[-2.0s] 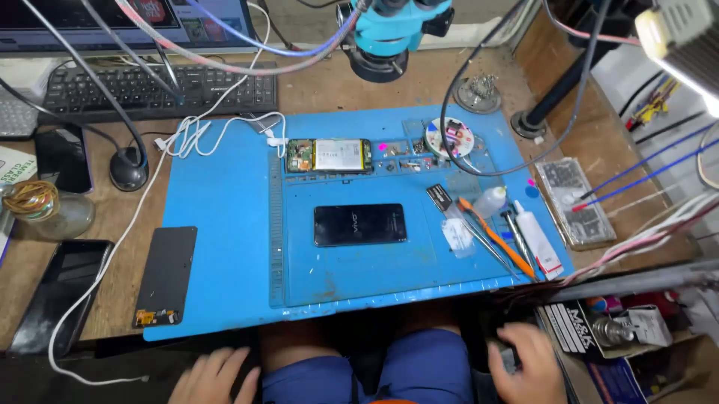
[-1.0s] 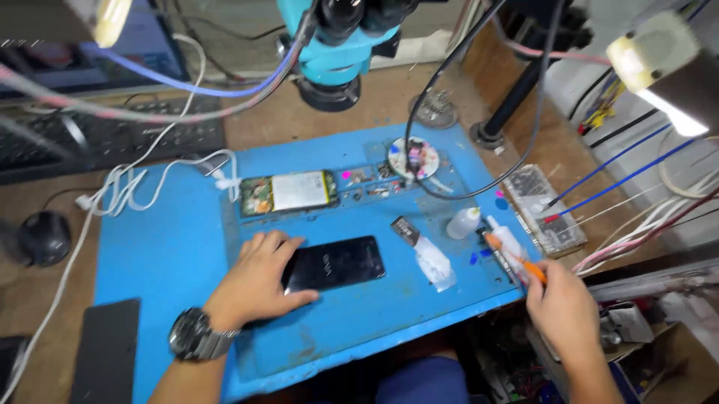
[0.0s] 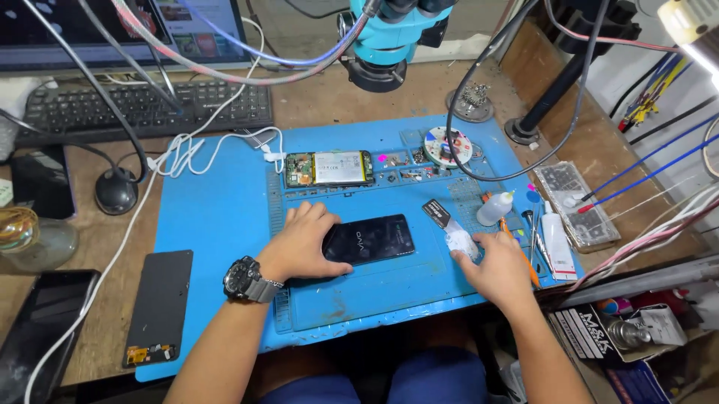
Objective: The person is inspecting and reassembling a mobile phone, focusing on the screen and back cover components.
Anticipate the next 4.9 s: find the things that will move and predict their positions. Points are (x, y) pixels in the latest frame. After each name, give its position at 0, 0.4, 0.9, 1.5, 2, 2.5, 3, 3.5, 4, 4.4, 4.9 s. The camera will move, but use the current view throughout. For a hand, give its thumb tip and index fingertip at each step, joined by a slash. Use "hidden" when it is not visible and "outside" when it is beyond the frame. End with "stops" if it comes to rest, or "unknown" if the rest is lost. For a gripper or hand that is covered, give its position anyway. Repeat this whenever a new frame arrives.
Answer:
black Vivo smartphone: (368, 240) (366, 238) (367, 240) (363, 244) (360, 237) (355, 233) (325, 213) (338, 223) (349, 205) (356, 206) (370, 195)
crumpled white wrapper: (460, 240) (468, 242) (517, 243) stops
left hand: (347, 270)/(337, 226) (345, 267)/(336, 224) (344, 271)/(337, 228) (346, 275)/(338, 226) (331, 237)/(339, 217) (321, 215)/(327, 200) (294, 189)/(292, 166) (307, 194)/(300, 177) (322, 208)/(317, 187) (326, 211)/(321, 192) (332, 218)/(328, 205)
right hand: (458, 254)/(476, 239) (477, 247)/(482, 234) (463, 266)/(460, 262) (520, 307)/(533, 330) (429, 229)/(443, 212) (388, 253)/(378, 229) (338, 219)/(323, 207) (346, 222)/(316, 212) (342, 252)/(330, 194) (342, 243)/(334, 192) (347, 236)/(355, 186)

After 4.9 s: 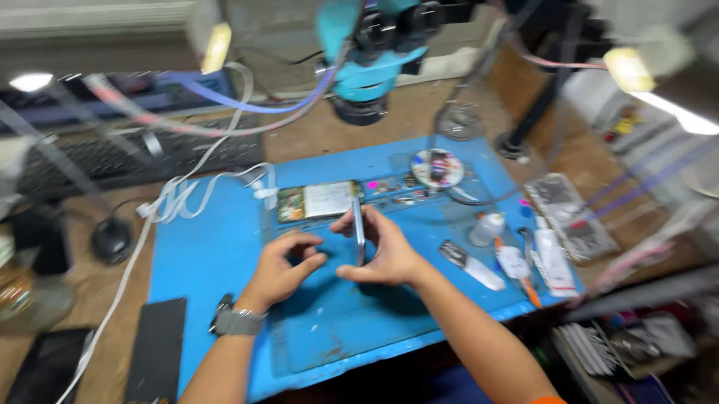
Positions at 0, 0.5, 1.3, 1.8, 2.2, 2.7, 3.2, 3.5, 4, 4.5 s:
black Vivo smartphone: (358, 233) (537, 373) (594, 385) (588, 358) (591, 359) (595, 363) (539, 340) (427, 319) (360, 270) (336, 244)
left hand: (325, 255)/(321, 241) (435, 278)/(436, 270) (558, 309)/(552, 312) (591, 343)/(595, 338) (592, 344)/(599, 339) (588, 336)/(586, 339) (527, 314)/(510, 332) (392, 330)/(396, 337) (328, 283)/(329, 278) (308, 257)/(304, 255)
right hand: (339, 274)/(344, 223) (505, 393)/(520, 341) (544, 403)/(580, 368) (551, 370)/(609, 339) (555, 368)/(615, 339) (567, 369)/(638, 355) (514, 363)/(567, 327) (436, 344)/(451, 306) (370, 292)/(374, 248) (348, 258)/(336, 217)

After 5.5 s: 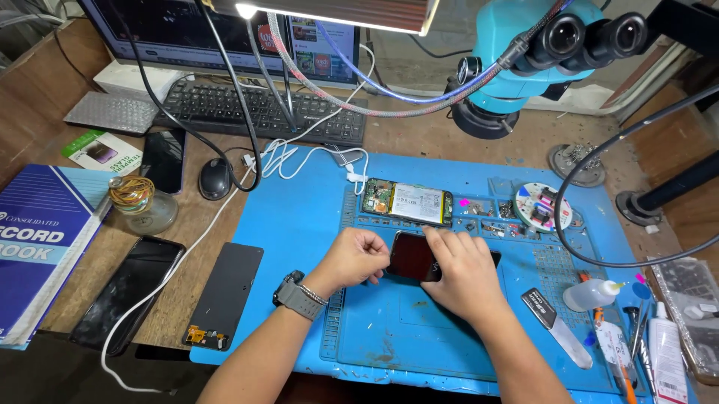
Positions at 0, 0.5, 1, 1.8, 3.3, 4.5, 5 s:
black Vivo smartphone: (418, 258) (414, 259) (422, 255) (419, 266) (427, 260) (427, 259) (460, 244)
small SIM card tray: hidden hidden hidden (385, 267) (370, 253) (372, 261) (363, 262)
left hand: (388, 259)/(388, 261) (377, 257)/(377, 266) (389, 251)/(393, 252) (382, 257)/(385, 261) (362, 238)/(368, 240) (366, 248)/(368, 240) outside
right hand: (429, 268)/(424, 229) (427, 272)/(421, 230) (430, 280)/(434, 225) (417, 298)/(426, 238) (423, 295)/(434, 239) (427, 292)/(435, 237) (432, 267)/(459, 227)

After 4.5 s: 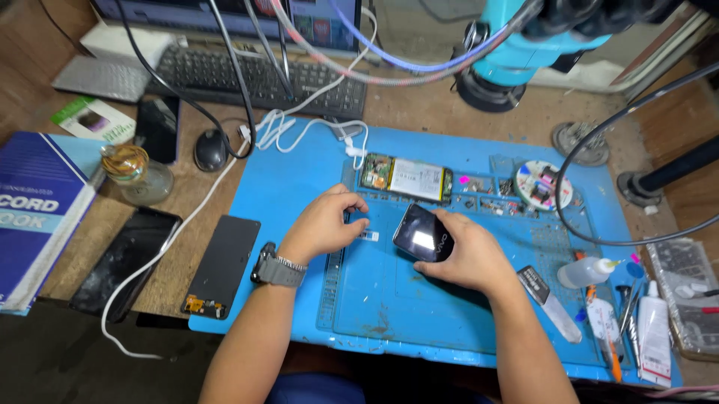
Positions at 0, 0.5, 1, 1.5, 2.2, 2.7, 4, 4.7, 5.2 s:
black Vivo smartphone: (424, 235) (457, 220) (464, 238) (462, 233) (456, 229) (438, 217) (447, 214) stops
left hand: (363, 223)/(365, 215) (450, 390)/(465, 382) (424, 203)/(425, 177) (441, 245)/(448, 194) (449, 244)/(456, 213) (438, 232)/(440, 202) (414, 227)/(420, 216) (415, 231)/(419, 222) (418, 223)/(417, 206)
right hand: (423, 267)/(432, 213) (428, 242)/(457, 203) (453, 255)/(447, 206) (442, 251)/(450, 200) (431, 243)/(440, 207) (408, 263)/(430, 198) (445, 228)/(461, 184) stops

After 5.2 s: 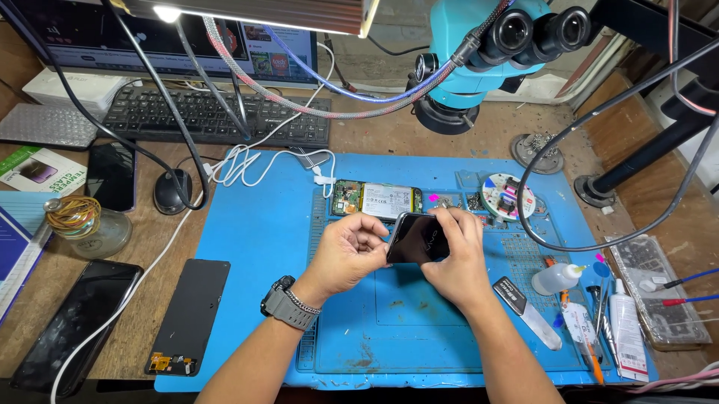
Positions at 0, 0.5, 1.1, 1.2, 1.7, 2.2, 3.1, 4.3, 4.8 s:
black Vivo smartphone: (418, 239) (404, 248) (418, 224) (420, 222) (451, 236) (449, 243) (424, 244) (403, 246) (405, 249)
left hand: (392, 249)/(389, 232) (377, 248)/(393, 218) (366, 226)/(374, 212) (366, 226)/(375, 212) (401, 265)/(409, 265) (404, 276)/(419, 258) (401, 263)/(410, 242) (367, 247)/(380, 236) (374, 253)/(383, 246)
right hand: (420, 247)/(430, 211) (416, 257)/(414, 218) (428, 249)/(475, 200) (424, 249)/(463, 198) (461, 225)/(494, 204) (437, 239)/(494, 191) (408, 272)/(442, 210) (397, 285)/(412, 226) (413, 273)/(416, 223)

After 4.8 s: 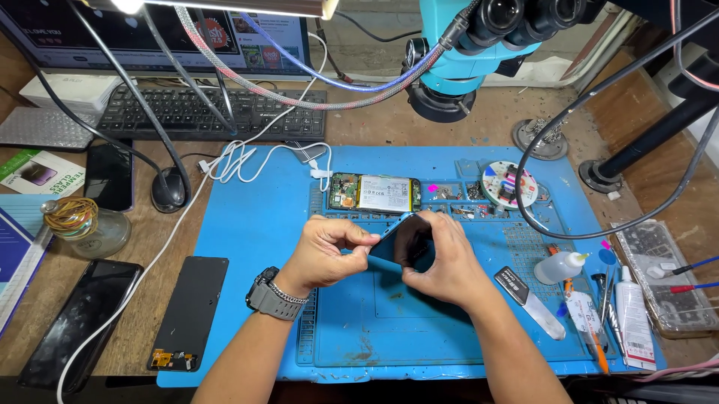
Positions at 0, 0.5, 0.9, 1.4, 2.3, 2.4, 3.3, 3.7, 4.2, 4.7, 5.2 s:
black Vivo smartphone: (402, 242) (391, 248) (391, 250) (372, 234) (404, 267) (401, 266) (406, 274) (408, 270) (407, 266) (395, 268) (402, 249)
small blue pry pick: (562, 310) (562, 310) (562, 310) hidden hidden hidden (448, 280) (453, 276) (450, 269) (419, 269) (443, 238)
left hand: (370, 247)/(378, 240) (368, 255)/(388, 227) (369, 239)/(377, 229) (355, 223)/(355, 216) (400, 263)/(404, 258) (402, 266)/(406, 260) (410, 283)/(423, 274) (409, 279)/(422, 271) (411, 275)/(417, 267) (404, 272)/(413, 273) (399, 254)/(407, 244)
right hand: (411, 266)/(413, 216) (417, 274)/(400, 223) (420, 271)/(409, 220) (417, 283)/(427, 237) (574, 313)/(568, 312) (574, 316)/(569, 310) (452, 291)/(451, 280) (455, 284)/(453, 277) (454, 277)/(451, 268) (418, 276)/(418, 264) (445, 237)/(440, 239)

